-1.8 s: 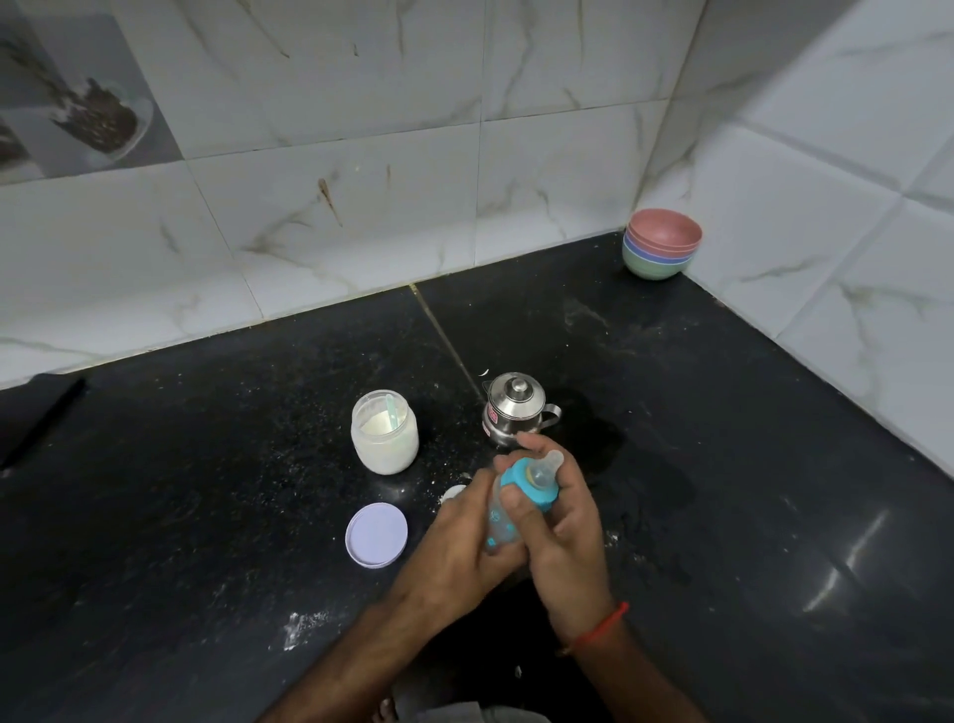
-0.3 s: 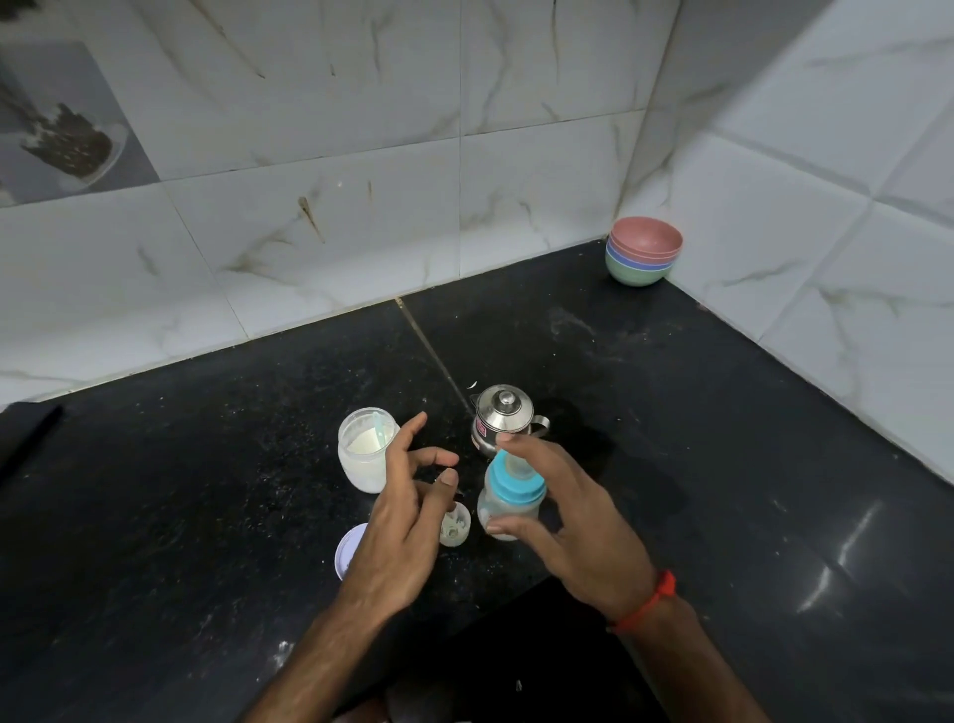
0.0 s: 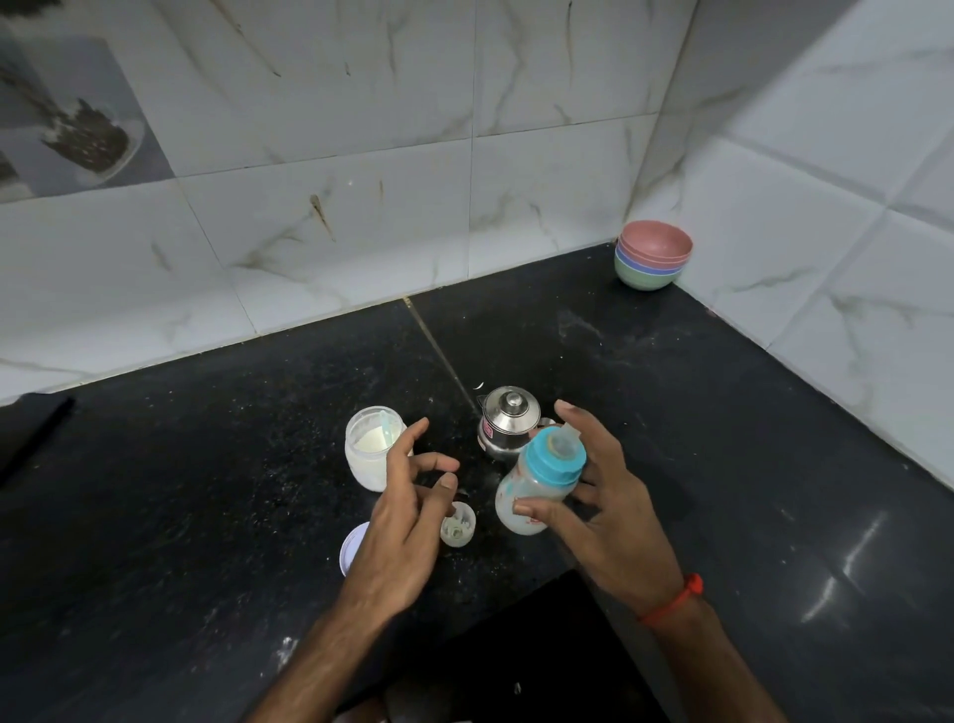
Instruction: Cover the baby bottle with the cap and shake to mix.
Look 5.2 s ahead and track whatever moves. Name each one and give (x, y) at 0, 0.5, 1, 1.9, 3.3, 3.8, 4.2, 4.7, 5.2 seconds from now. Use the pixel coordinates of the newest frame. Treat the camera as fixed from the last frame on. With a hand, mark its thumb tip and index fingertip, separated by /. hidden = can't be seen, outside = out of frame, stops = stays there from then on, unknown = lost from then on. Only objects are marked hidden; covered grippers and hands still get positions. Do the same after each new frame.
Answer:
baby bottle with blue collar: (540, 479) (586, 445) (591, 456) (655, 424) (601, 425) (626, 424) (563, 462) (535, 478) (524, 480)
left hand: (444, 480)/(429, 423) (443, 480)/(432, 426) (451, 483)/(445, 431) (443, 473)/(445, 434) (442, 467)/(448, 430) (443, 470)/(448, 432) (453, 469)/(457, 430) stops
right hand: (518, 508)/(561, 407) (597, 443)/(647, 390) (606, 448)/(648, 402) (688, 436)/(657, 412) (632, 412)/(647, 379) (659, 424)/(667, 392) (573, 463)/(613, 393) (527, 500)/(565, 401) (515, 502)/(546, 404)

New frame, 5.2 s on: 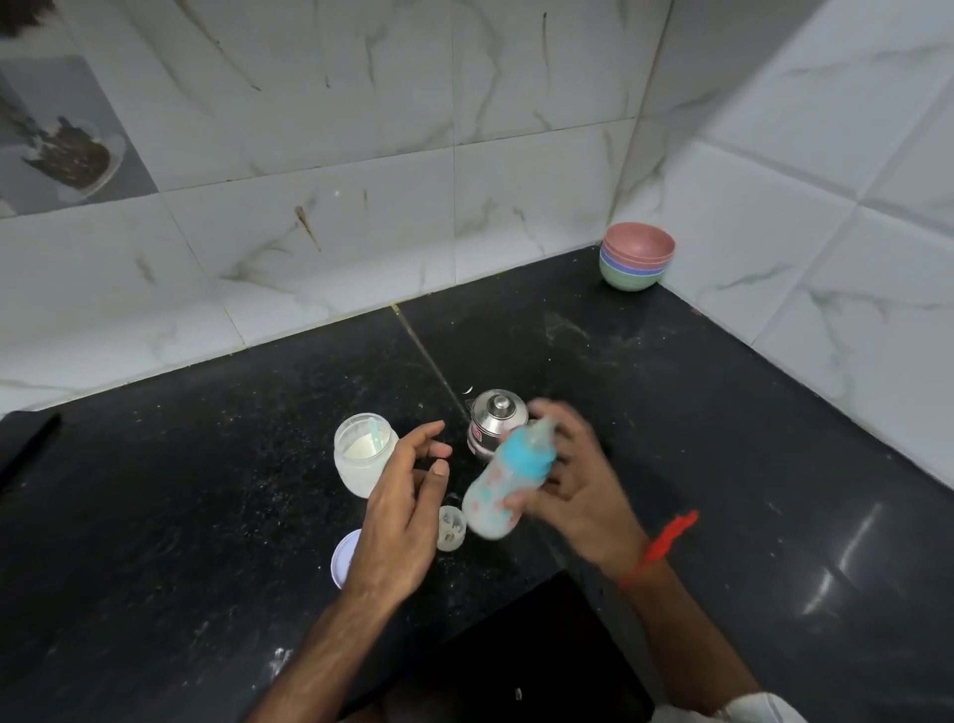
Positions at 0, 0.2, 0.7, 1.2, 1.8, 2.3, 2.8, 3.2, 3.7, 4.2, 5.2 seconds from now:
baby bottle with blue collar: (508, 480) (638, 403) (658, 408) (615, 420) (608, 419) (574, 448) (544, 462) (513, 492) (577, 435) (608, 422) (629, 405)
left hand: (437, 466)/(442, 428) (431, 468)/(435, 430) (421, 460)/(424, 426) (419, 457)/(422, 424) (417, 460)/(421, 424) (430, 452)/(433, 417) (434, 458)/(441, 422) (431, 465)/(438, 429) (421, 468)/(426, 431) (423, 466)/(429, 430) (423, 458)/(428, 422)
right hand: (501, 502)/(528, 404) (665, 410)/(641, 388) (683, 418)/(655, 393) (636, 422)/(661, 386) (621, 424)/(649, 388) (597, 439)/(613, 391) (547, 464)/(592, 380) (508, 515)/(538, 411) (605, 438)/(617, 383) (643, 427)/(642, 389) (655, 421)/(634, 389)

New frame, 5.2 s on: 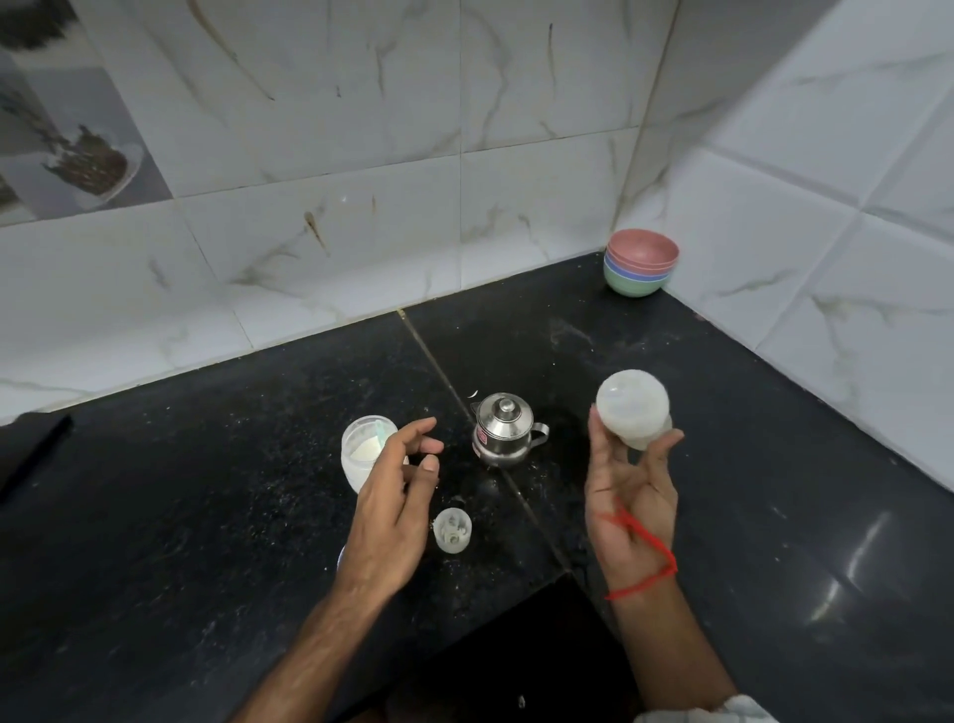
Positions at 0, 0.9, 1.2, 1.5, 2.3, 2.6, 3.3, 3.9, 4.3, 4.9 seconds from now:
baby bottle with blue collar: (634, 408) (507, 493) (586, 424) (522, 471) (601, 406) (579, 418) (627, 394) (632, 412) (547, 439) (554, 436)
right hand: (660, 424)/(639, 393) (506, 518)/(532, 412) (603, 434)/(627, 381) (519, 487)/(567, 391) (632, 415)/(641, 372) (589, 428)/(640, 355) (665, 406)/(636, 384) (657, 423)/(636, 401) (547, 454)/(605, 370) (560, 443)/(611, 366)

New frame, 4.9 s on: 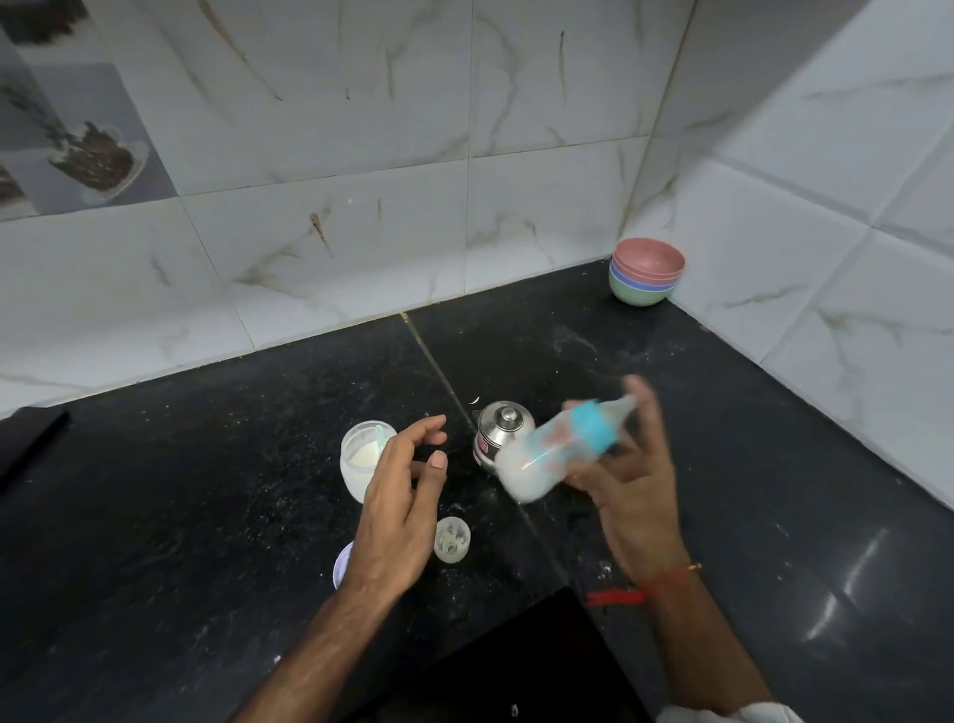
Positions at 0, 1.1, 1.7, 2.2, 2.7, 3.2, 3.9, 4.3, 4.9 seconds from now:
baby bottle with blue collar: (558, 450) (568, 456) (518, 481) (592, 431) (623, 426) (507, 514) (537, 486) (509, 538) (543, 505)
left hand: (436, 455)/(442, 421) (434, 468)/(440, 434) (440, 470)/(447, 439) (435, 468)/(441, 434) (431, 469)/(439, 436) (440, 469)/(450, 437) (438, 471)/(448, 437) (443, 474)/(451, 439) (460, 470)/(465, 437)
right hand: (563, 457)/(617, 381) (598, 462)/(612, 429) (508, 500)/(551, 408) (619, 436)/(610, 413) (658, 435)/(641, 412) (503, 523)/(514, 440) (542, 486)/(588, 401) (496, 549)/(505, 453) (536, 515)/(547, 423)

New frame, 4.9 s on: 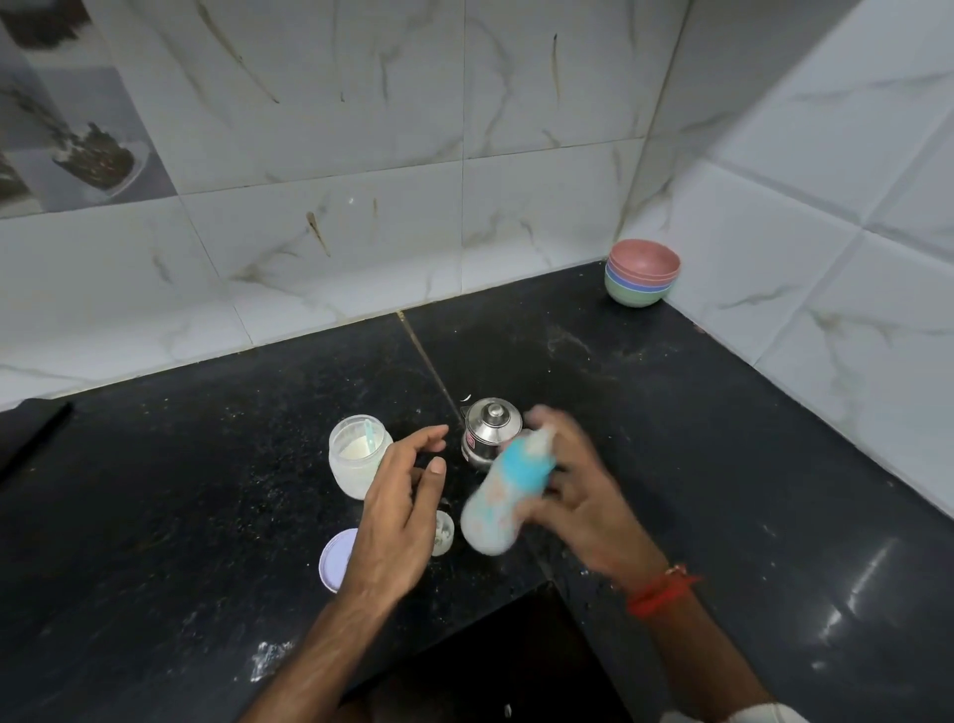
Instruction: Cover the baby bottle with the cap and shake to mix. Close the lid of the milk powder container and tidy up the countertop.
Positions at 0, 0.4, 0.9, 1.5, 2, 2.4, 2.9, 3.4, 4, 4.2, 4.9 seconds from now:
baby bottle with blue collar: (507, 492) (669, 373) (465, 475) (444, 389) stops
clear milk powder jar: (358, 455) (358, 455) (358, 455) (358, 455) (358, 455) (356, 453) (356, 451) (381, 456) (421, 459) (431, 465) (438, 470)
lavender jar lid: (337, 559) (337, 559) (337, 559) (337, 559) (337, 559) (337, 559) (322, 559) (397, 408) (433, 422) (447, 431) (469, 444)
left hand: (437, 461)/(444, 429) (428, 463)/(436, 430) (401, 452)/(407, 419) (340, 451)/(349, 422) (332, 464)/(323, 432) (362, 492)/(330, 431) (387, 481)/(345, 422) (413, 495)/(378, 418) (459, 498)/(410, 400) (464, 506)/(430, 410) (467, 519)/(444, 414)
right hand: (509, 506)/(522, 415) (702, 394)/(672, 360) (459, 492)/(452, 398) (443, 396)/(442, 335) (408, 395)/(409, 358) (356, 573)/(359, 521) (349, 608)/(323, 539) (414, 439)/(445, 428) (451, 458)/(456, 379) (466, 468)/(465, 395) (487, 479)/(460, 397)

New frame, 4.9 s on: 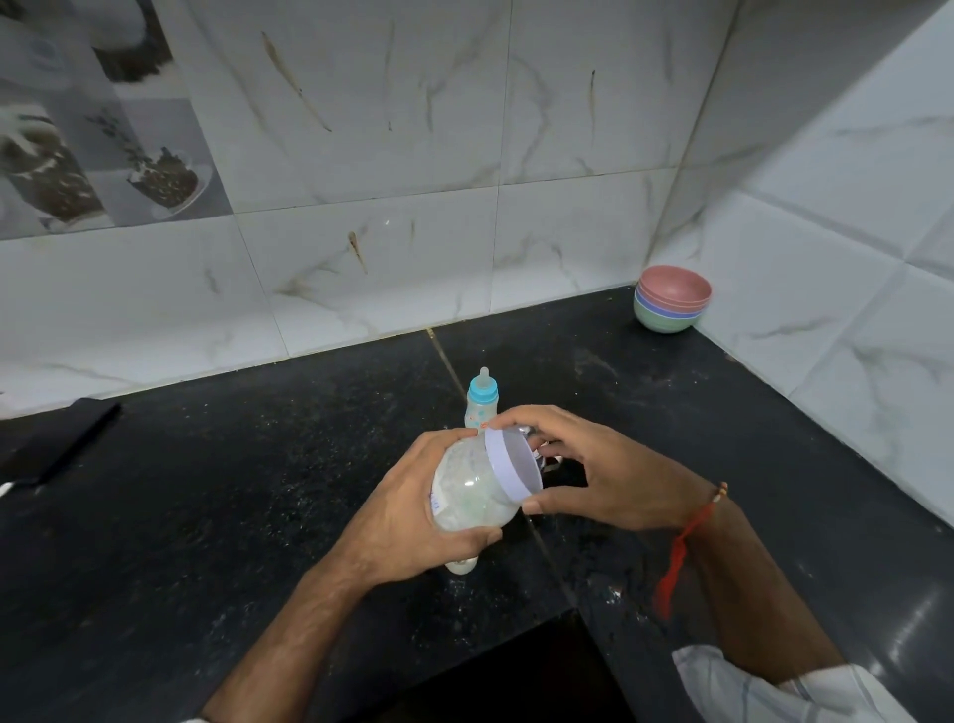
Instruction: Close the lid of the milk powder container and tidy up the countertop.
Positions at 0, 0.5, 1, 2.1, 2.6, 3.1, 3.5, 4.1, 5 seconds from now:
clear milk powder jar: (473, 487) (470, 482) (468, 481) (475, 507) (467, 503) (465, 497) (463, 489) (447, 488) (442, 486)
lavender jar lid: (513, 462) (504, 457) (500, 458) (502, 466) (490, 472) (484, 448) (474, 437) (453, 439) (438, 444)
left hand: (498, 538)/(479, 432) (496, 536)/(485, 428) (489, 534)/(488, 430) (493, 546)/(494, 443) (489, 549)/(495, 442) (489, 535)/(491, 434) (487, 538)/(492, 430) (477, 534)/(481, 435) (482, 525)/(462, 427)
right hand: (521, 499)/(496, 416) (516, 491)/(492, 406) (515, 492)/(490, 408) (532, 505)/(488, 413) (489, 499)/(498, 449) (469, 479)/(497, 420) (447, 462)/(508, 433) (447, 460)/(472, 419) (442, 458)/(469, 429)

